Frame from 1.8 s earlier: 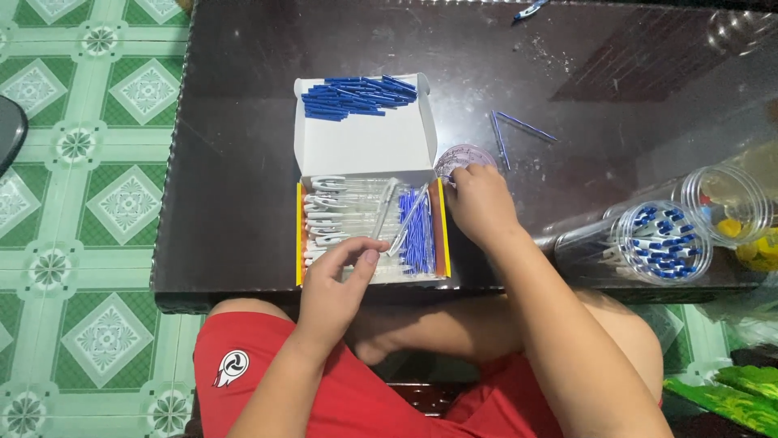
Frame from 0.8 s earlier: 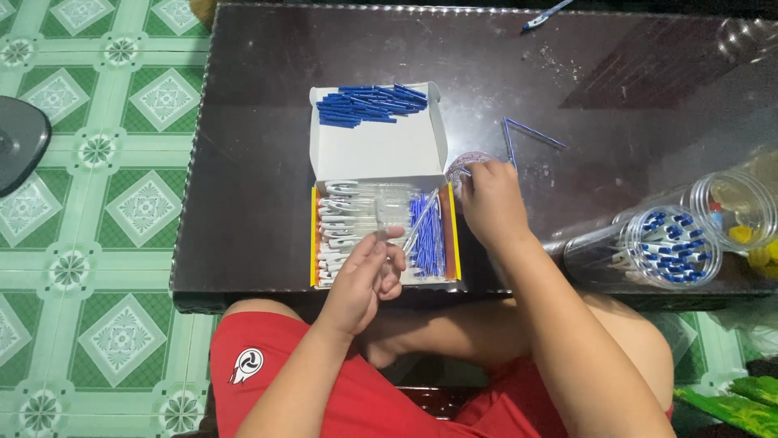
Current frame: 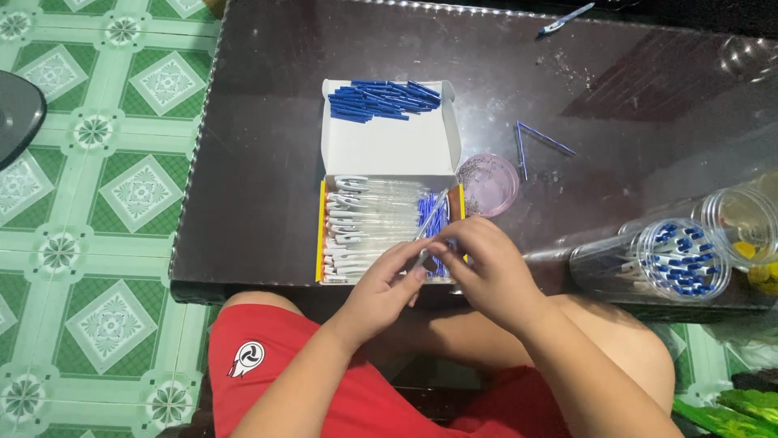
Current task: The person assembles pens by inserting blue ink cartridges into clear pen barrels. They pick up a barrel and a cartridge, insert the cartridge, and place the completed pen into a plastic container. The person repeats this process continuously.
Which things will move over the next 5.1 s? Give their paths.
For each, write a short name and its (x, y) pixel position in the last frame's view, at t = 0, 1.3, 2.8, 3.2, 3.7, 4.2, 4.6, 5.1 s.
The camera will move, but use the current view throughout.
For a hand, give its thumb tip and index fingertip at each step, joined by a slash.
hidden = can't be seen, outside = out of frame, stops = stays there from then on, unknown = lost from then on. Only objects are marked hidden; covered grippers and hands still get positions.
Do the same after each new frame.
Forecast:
clear pen barrel with white clip: (419, 260) hidden (395, 259) (377, 268) (377, 270) hidden hidden hidden
thin blue ink cartridge: hidden hidden (411, 219) (390, 208) (393, 212) (433, 254) stops
dark blue pen tube: hidden hidden hidden hidden (409, 120) (481, 216) (481, 229) (478, 234)
left hand: (423, 269)/(434, 239) (421, 268)/(429, 263) (398, 237)/(405, 243) (380, 236)/(392, 238) (382, 239)/(390, 241) (413, 268)/(420, 267) (419, 270)/(425, 270) (421, 272)/(428, 273)
right hand: (431, 247)/(430, 240) (444, 269)/(428, 262) (448, 102)/(432, 83) (405, 121)/(409, 127) (419, 135)/(420, 134) (512, 216)/(497, 211) (504, 221)/(488, 219) (493, 228)/(479, 224)

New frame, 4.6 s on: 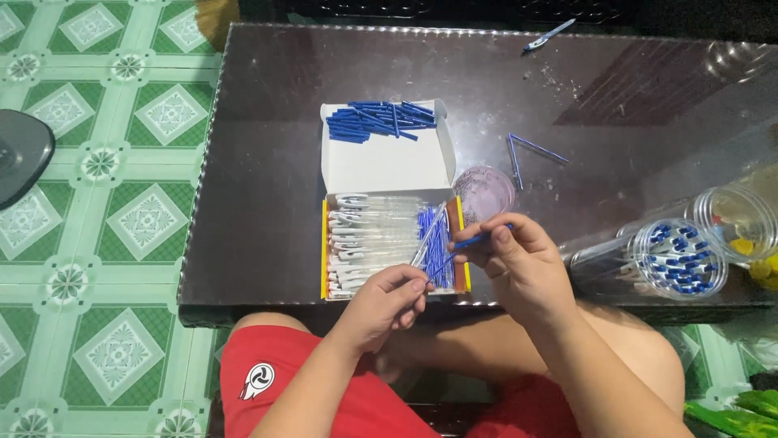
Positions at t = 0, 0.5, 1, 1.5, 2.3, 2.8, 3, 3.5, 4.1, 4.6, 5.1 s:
clear pen barrel with white clip: hidden hidden hidden hidden (422, 280) (422, 273) (423, 275) (418, 271) (689, 253) hidden hidden
left hand: (422, 280)/(428, 280) (424, 282)/(431, 284) (434, 284)/(437, 276) (429, 289)/(430, 282) (429, 284)/(438, 290) (420, 285)/(424, 287) (418, 288)/(423, 287) (420, 285)/(425, 283) (430, 290)/(436, 301) (394, 262)/(405, 265) (375, 266)/(378, 252)
right hand: (500, 228)/(485, 228) (490, 235)/(476, 232) (432, 267)/(440, 273) (433, 273)/(444, 299) (439, 271)/(427, 265) (448, 256)/(444, 263) (448, 261)/(449, 275) (437, 257)/(431, 263) (744, 236)/(746, 253) (657, 250)/(664, 258) (455, 287)/(440, 282)

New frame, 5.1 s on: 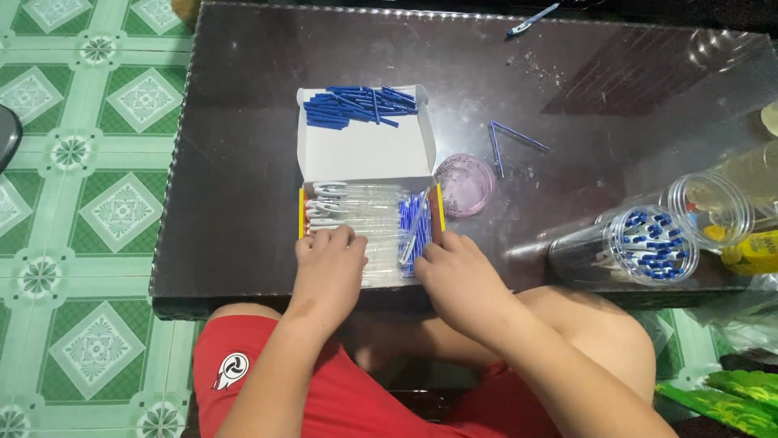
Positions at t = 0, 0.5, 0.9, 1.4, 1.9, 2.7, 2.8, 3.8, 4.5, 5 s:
clear pen barrel with white clip: hidden hidden hidden hidden hidden (372, 265) (371, 257) hidden (398, 287) hidden
thin blue ink cartridge: hidden hidden hidden hidden (526, 171) hidden hidden hidden hidden (499, 274)
left hand: (360, 259)/(363, 245) (352, 256)/(354, 246) (352, 253)/(349, 245) (350, 255)/(344, 244) (350, 258)/(348, 247) (371, 258)/(357, 225) (376, 269)/(365, 233) (398, 276)/(409, 270) (406, 287)/(416, 281) (414, 295)/(416, 288)
right hand: (442, 280)/(427, 275) (432, 265)/(421, 262) (428, 255)/(417, 254) (471, 189)/(467, 180) (470, 185)/(467, 180) (432, 237)/(428, 224) (423, 256)/(421, 243) (416, 276)/(404, 268) (428, 292)/(414, 274) (436, 299)/(422, 282)

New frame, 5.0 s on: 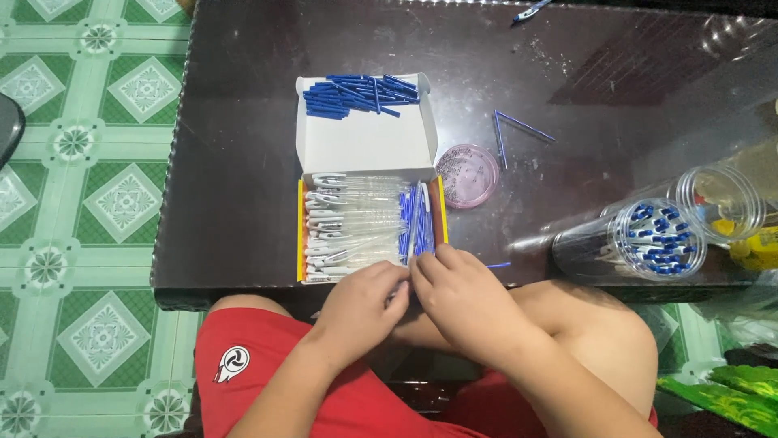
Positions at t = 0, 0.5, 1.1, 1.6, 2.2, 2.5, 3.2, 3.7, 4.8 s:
clear pen barrel with white clip: hidden hidden (384, 286) (358, 275) (362, 264) (381, 286) (387, 291) stops
thin blue ink cartridge: (495, 265) (470, 264) (396, 242) (366, 218) (377, 209) (414, 244) (421, 250) (421, 250) (423, 259)
dark blue pen tube: (385, 111) (385, 111) (385, 111) (395, 122) (407, 137) (466, 209) (464, 216) (463, 216) (452, 234)
left hand: (408, 286)/(411, 279) (411, 306)/(419, 289) (390, 258)/(396, 264) (360, 245)/(367, 249) (365, 238)/(373, 242) (393, 262)/(401, 268) (401, 267)/(409, 271) (401, 266)/(410, 269) (405, 269)/(415, 275)
right hand: (431, 290)/(417, 273) (416, 314)/(374, 270) (482, 224)/(462, 201) (394, 119)/(394, 115) (417, 160)/(410, 138) (474, 211)/(469, 191) (483, 211)/(468, 200) (483, 211)/(466, 202) (461, 234)/(457, 223)

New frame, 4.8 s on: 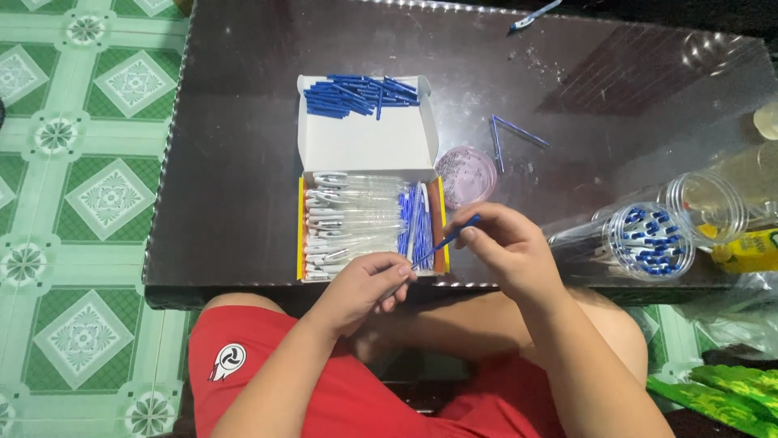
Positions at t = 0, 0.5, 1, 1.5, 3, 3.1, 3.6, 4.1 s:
clear pen barrel with white clip: (389, 293) (389, 287) (415, 259) (413, 263) (394, 281) (394, 284) (408, 264) (407, 253)
dark blue pen tube: (458, 231) (413, 254) (437, 236) hidden hidden hidden hidden hidden
left hand: (407, 266)/(417, 273) (398, 266)/(402, 256) (408, 279)/(417, 266) (401, 279)/(415, 276) (405, 275)/(415, 280) (404, 277)/(414, 282) (406, 272)/(416, 273) (403, 263)/(412, 263)
right hand: (466, 231)/(462, 221) (420, 256)/(409, 246) (448, 225)/(436, 228) (442, 243)/(433, 252) (437, 241)/(434, 241) (436, 244)/(433, 245) (437, 237)/(429, 234) (425, 240)/(421, 222)

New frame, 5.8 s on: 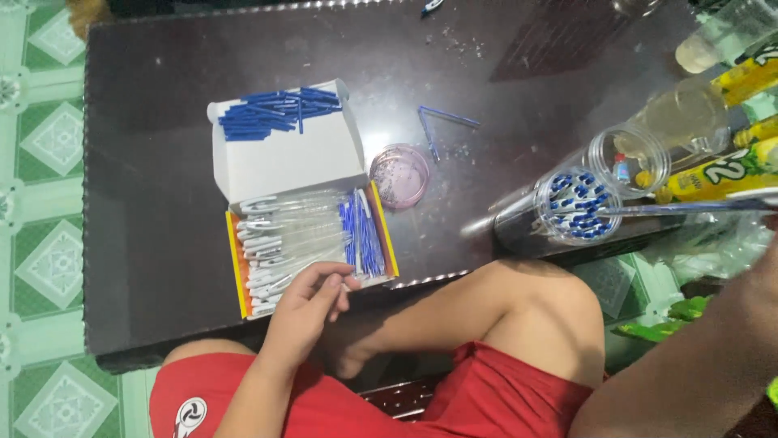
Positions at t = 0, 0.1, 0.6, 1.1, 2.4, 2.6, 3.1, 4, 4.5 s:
clear pen barrel with white clip: hidden hidden hidden hidden (290, 278) (294, 279) (304, 285) stops
left hand: (338, 279)/(353, 273) (325, 277)/(339, 271) (282, 266)/(285, 245) (298, 265)/(300, 247) (263, 235)/(266, 221) (267, 236)/(270, 222) (282, 241)/(284, 224) stops

